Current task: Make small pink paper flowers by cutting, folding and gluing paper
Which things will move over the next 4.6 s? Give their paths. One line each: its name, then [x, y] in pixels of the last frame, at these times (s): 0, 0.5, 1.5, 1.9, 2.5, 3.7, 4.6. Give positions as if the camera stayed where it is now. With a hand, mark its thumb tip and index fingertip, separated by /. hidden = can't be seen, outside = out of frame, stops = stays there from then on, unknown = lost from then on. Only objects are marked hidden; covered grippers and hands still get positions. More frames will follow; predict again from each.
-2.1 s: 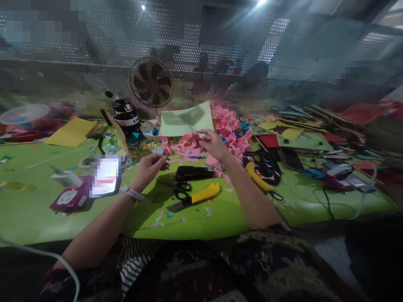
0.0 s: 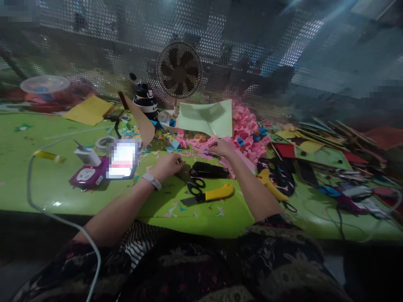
small pink paper strip: hidden [209, 136] [187, 146] [189, 146] [191, 147] stops
left hand: [184, 162]/[180, 165] [184, 160]/[181, 164] [189, 148]/[187, 148] [191, 149]/[188, 147] [191, 150]/[187, 148] [193, 152]/[189, 145] [193, 152]/[187, 144]
right hand: [206, 151]/[208, 149] [213, 139]/[213, 140] [193, 153]/[196, 151] [194, 152]/[199, 159] [195, 151]/[199, 158] [196, 154]/[195, 155] [195, 153]/[201, 158]

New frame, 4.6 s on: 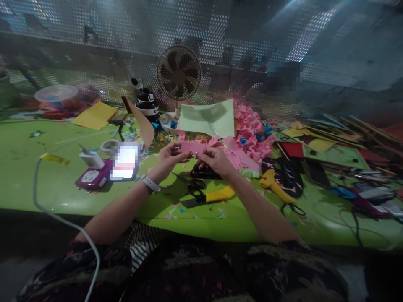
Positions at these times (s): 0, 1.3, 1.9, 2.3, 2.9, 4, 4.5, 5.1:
small pink paper strip: [193, 148] [191, 155] [192, 155] [194, 149] [194, 151] [194, 158] stops
left hand: [192, 153]/[187, 145] [190, 154]/[188, 156] [191, 158]/[187, 159] [193, 154]/[192, 154] [196, 155]/[196, 157] [198, 162]/[196, 164] [196, 161]/[194, 163] [193, 155]/[188, 159]
right hand: [194, 154]/[202, 160] [196, 160]/[190, 159] [194, 161]/[191, 163] [195, 153]/[197, 154] [194, 153]/[199, 157] [195, 152]/[199, 156] [193, 154]/[202, 163] [194, 156]/[200, 166]

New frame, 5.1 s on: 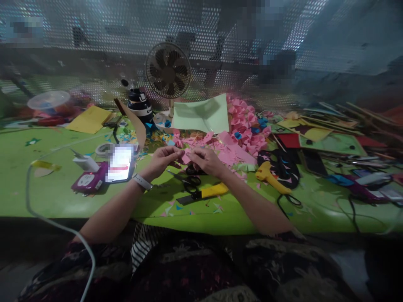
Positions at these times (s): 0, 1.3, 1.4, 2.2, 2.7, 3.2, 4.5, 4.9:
small pink paper strip: [186, 156] [173, 144] [176, 149] [179, 158] stops
pink paper sheet: hidden hidden hidden [225, 139] [225, 139] [227, 139] [216, 140] [218, 153]
left hand: [184, 153]/[181, 157] [173, 144]/[171, 142] [176, 150]/[173, 148] [177, 159]/[176, 159] stops
right hand: [186, 153]/[193, 163] [201, 137]/[205, 147] [201, 139]/[205, 147] [226, 155]/[227, 151] [224, 159]/[227, 160] [219, 151]/[224, 153] [224, 141]/[224, 140] [227, 139]/[227, 135]

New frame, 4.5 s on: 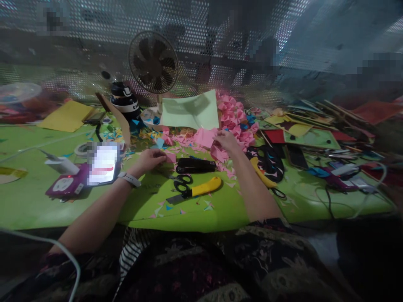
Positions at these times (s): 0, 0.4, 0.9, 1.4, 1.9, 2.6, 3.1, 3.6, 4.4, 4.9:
pink paper sheet: [205, 138] [207, 150] [207, 150] [207, 150] [207, 150] [207, 150] [207, 150] [211, 151] [209, 131] [212, 137]
right hand: [214, 138]/[214, 137] [217, 136]/[216, 132] [186, 137]/[182, 136] [198, 141]/[196, 144] [185, 134]/[184, 136] [189, 128]/[187, 126] [207, 153]/[207, 157] [210, 149]/[209, 147] [218, 129]/[219, 130] [220, 126]/[222, 133]

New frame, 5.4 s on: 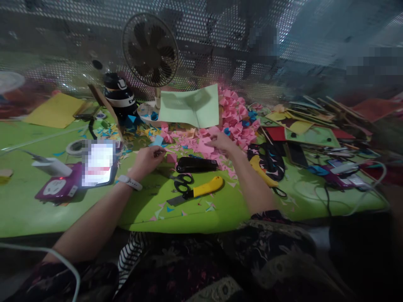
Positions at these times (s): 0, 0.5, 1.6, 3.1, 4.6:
small pink paper strip: [171, 157] [171, 157] [164, 137] [155, 133] [158, 138]
black-handled scissors: [183, 181] [183, 181] [183, 181] [186, 144] [181, 154]
pink paper sheet: [207, 143] [206, 136] [197, 147] hidden hidden
left hand: [164, 154]/[166, 153] [172, 158]/[168, 151] [163, 142]/[157, 139] [159, 136]/[154, 140] [166, 140]/[163, 143]
right hand: [205, 142]/[209, 140] [210, 133]/[211, 128] [195, 143]/[194, 144] [181, 151]/[191, 148] [172, 163]/[185, 157]

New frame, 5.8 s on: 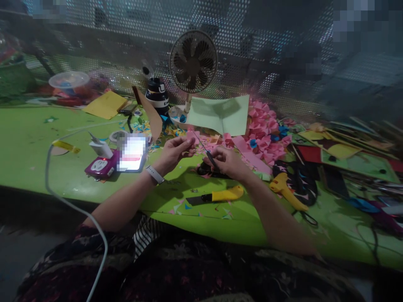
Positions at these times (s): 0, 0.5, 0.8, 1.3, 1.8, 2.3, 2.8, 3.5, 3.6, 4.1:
small pink paper strip: [191, 139] [191, 139] [193, 141] [192, 140] [190, 140] [189, 135] [186, 133] [189, 145] [187, 148] [187, 154]
black-handled scissors: [210, 156] [208, 156] [209, 156] [209, 156] [209, 156] [213, 153] [211, 147] [199, 152] [197, 151] [200, 153]
left hand: [194, 140]/[191, 143] [191, 136]/[189, 140] [194, 138]/[191, 142] [192, 136]/[189, 142] [191, 136]/[187, 141] [185, 134]/[187, 137] [179, 132]/[184, 135] [193, 146]/[190, 143] [192, 148]/[189, 147] [192, 156]/[189, 154]
right hand: [200, 161]/[212, 160] [200, 161]/[212, 162] [200, 160]/[212, 162] [200, 160]/[211, 163] [200, 161]/[212, 164] [204, 154]/[215, 156] [210, 150]/[216, 152] [199, 156]/[200, 152] [198, 155]/[199, 151] [229, 147]/[229, 145]

